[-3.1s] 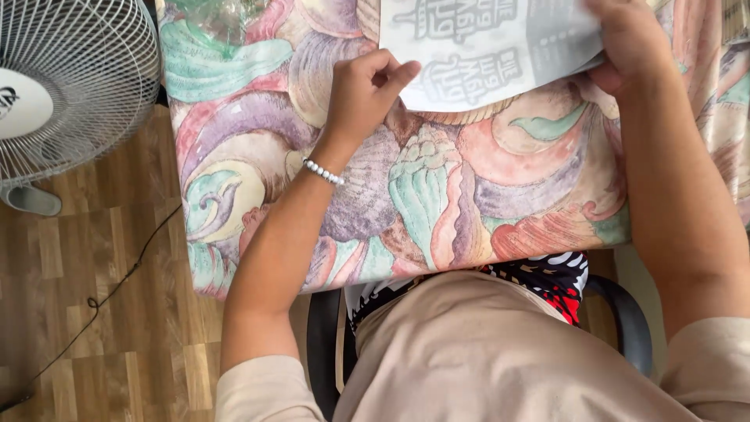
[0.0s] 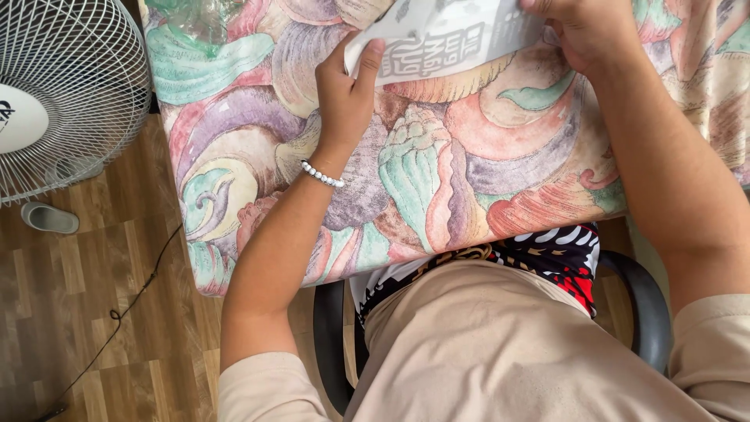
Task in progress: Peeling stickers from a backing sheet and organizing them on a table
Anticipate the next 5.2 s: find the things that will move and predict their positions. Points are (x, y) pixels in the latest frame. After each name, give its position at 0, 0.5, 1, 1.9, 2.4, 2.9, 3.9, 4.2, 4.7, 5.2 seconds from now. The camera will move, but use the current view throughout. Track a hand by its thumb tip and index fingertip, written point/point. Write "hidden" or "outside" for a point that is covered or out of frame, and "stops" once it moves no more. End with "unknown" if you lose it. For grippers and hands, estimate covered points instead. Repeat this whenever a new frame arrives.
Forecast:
printed shawarma paper wrapper: (451, 29) (444, 25) (448, 21) (466, 2) (445, 4) (483, 88) (491, 154) (487, 154) (484, 159) (483, 159)
left hand: (376, 45)/(385, 38) (381, 50)/(386, 49) (381, 47)/(384, 46) (376, 45)/(382, 48) (377, 48)/(381, 53) (402, 137)/(404, 144) (400, 99)/(396, 100) (392, 101)/(393, 101) (387, 105)/(400, 102) (386, 107)/(394, 116)

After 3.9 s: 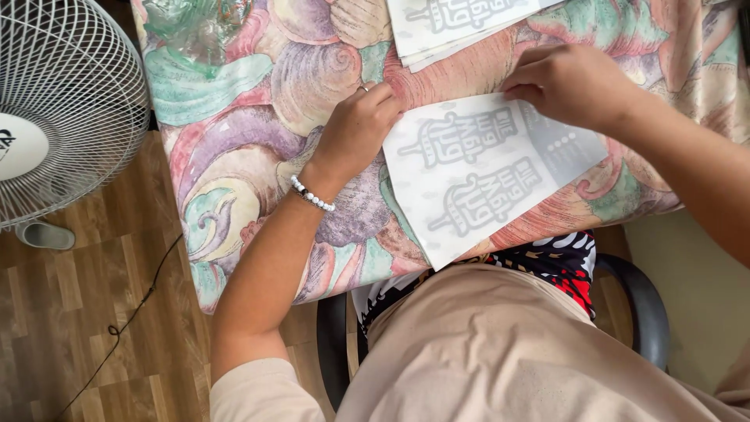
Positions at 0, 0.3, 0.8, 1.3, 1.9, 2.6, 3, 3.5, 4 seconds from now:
left hand: (399, 115)/(395, 116) (391, 117)/(392, 116) (386, 122)/(399, 118) (386, 123)/(393, 132) (372, 124)/(361, 140) (412, 139)/(430, 108) (420, 142)/(437, 110) (424, 144)/(448, 110) (425, 147)/(443, 113)
right hand: (511, 87)/(506, 92) (532, 87)/(522, 89) (546, 95)/(497, 98) (543, 100)/(471, 102) (529, 97)/(454, 106) (533, 101)/(458, 102) (539, 101)/(474, 103) (530, 104)/(531, 102) (603, 64)/(588, 64)

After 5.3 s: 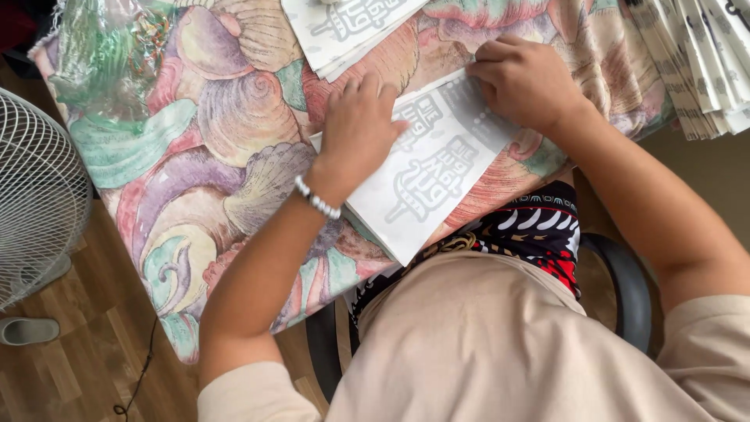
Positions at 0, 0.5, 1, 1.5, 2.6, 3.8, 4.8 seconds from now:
printed shawarma paper wrapper: (422, 152) (451, 97) (416, 68) (429, 107) (428, 130) (406, 132) (398, 136)
left hand: (411, 126)/(391, 97) (409, 98)/(397, 96) (358, 116)/(364, 112) (325, 139)/(303, 106) (342, 186)/(351, 179) (321, 176)/(320, 167) (312, 171)/(309, 164)
right hand: (484, 72)/(468, 76) (536, 69)/outside (453, 60)/(466, 70) (395, 74)/(394, 58) (400, 207)/(388, 200) (458, 101)/(473, 85) unknown

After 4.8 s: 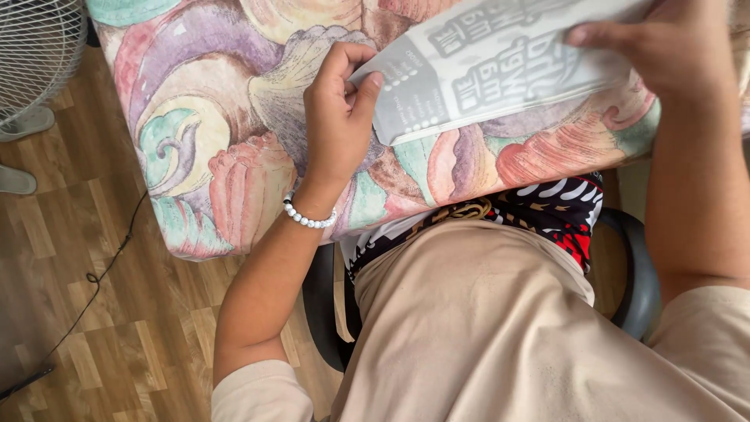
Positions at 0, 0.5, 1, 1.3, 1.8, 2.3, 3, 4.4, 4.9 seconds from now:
printed shawarma paper wrapper: (498, 59) (498, 61) (492, 73) (502, 76) (514, 82) (513, 81) (512, 79) (517, 77) (530, 71)
left hand: (376, 74)/(376, 64) (374, 84)/(373, 47) (370, 70)/(377, 63) (378, 77)/(384, 64) (405, 153)/(417, 142) (405, 152)/(416, 143) (405, 147)/(414, 147) (415, 152)/(429, 121) (424, 146)/(432, 120)

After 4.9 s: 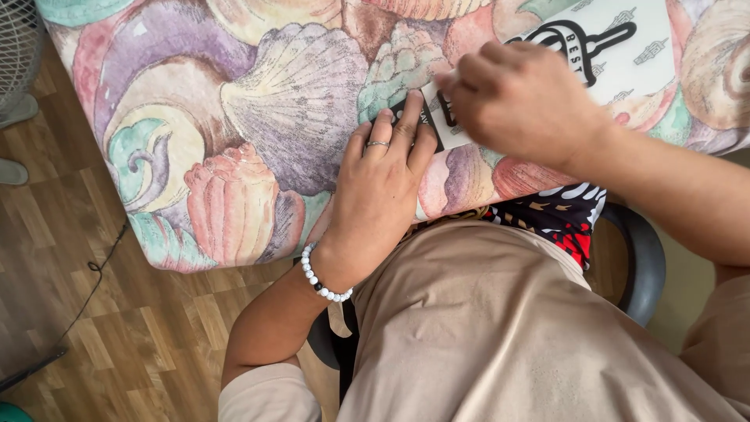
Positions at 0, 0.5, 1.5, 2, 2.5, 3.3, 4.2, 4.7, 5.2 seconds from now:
printed shawarma paper wrapper: (533, 76) (509, 92) (529, 81) (530, 70) (519, 80) (560, 80) (563, 97) outside outside
left hand: (414, 159)/(424, 129) (417, 169)/(466, 125) (426, 145)/(456, 128) (431, 156)/(500, 124) (436, 158)/(495, 127) (413, 140)/(435, 126) (390, 99)/(390, 98) (527, 65)/(505, 74) outside

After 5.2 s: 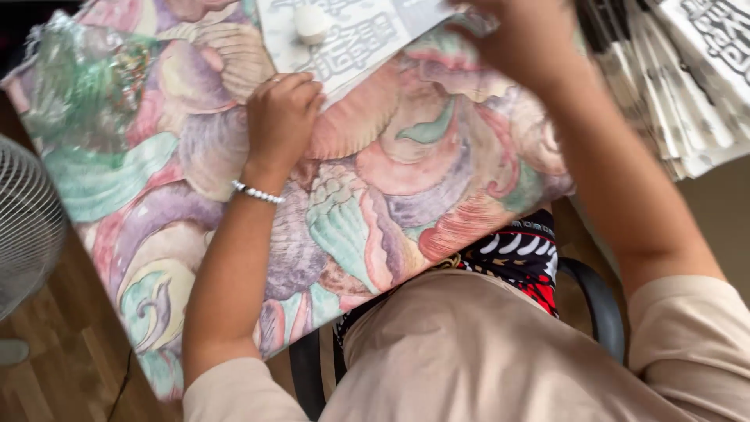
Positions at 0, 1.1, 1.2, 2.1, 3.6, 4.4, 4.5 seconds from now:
printed shawarma paper wrapper: (352, 26) (357, 37) (354, 38) (344, 45) (310, 11) (330, 78) (331, 79)
small round white container: (311, 23) (311, 23) (311, 23) hidden (337, 22) hidden hidden
left hand: (322, 98)/(321, 89) (311, 83)/(304, 77) (310, 82)/(303, 80) (316, 89)/(306, 74) outside/(262, 23) (276, 138)/(258, 127) (265, 136)/(217, 126)
right hand: (450, 23)/(453, 3) (331, 80)/(314, 74) (318, 85)/(312, 74) (325, 50)/(326, 58) (319, 24)/(336, 15) (380, 24)/(383, 6) (392, 18)/(400, 7)

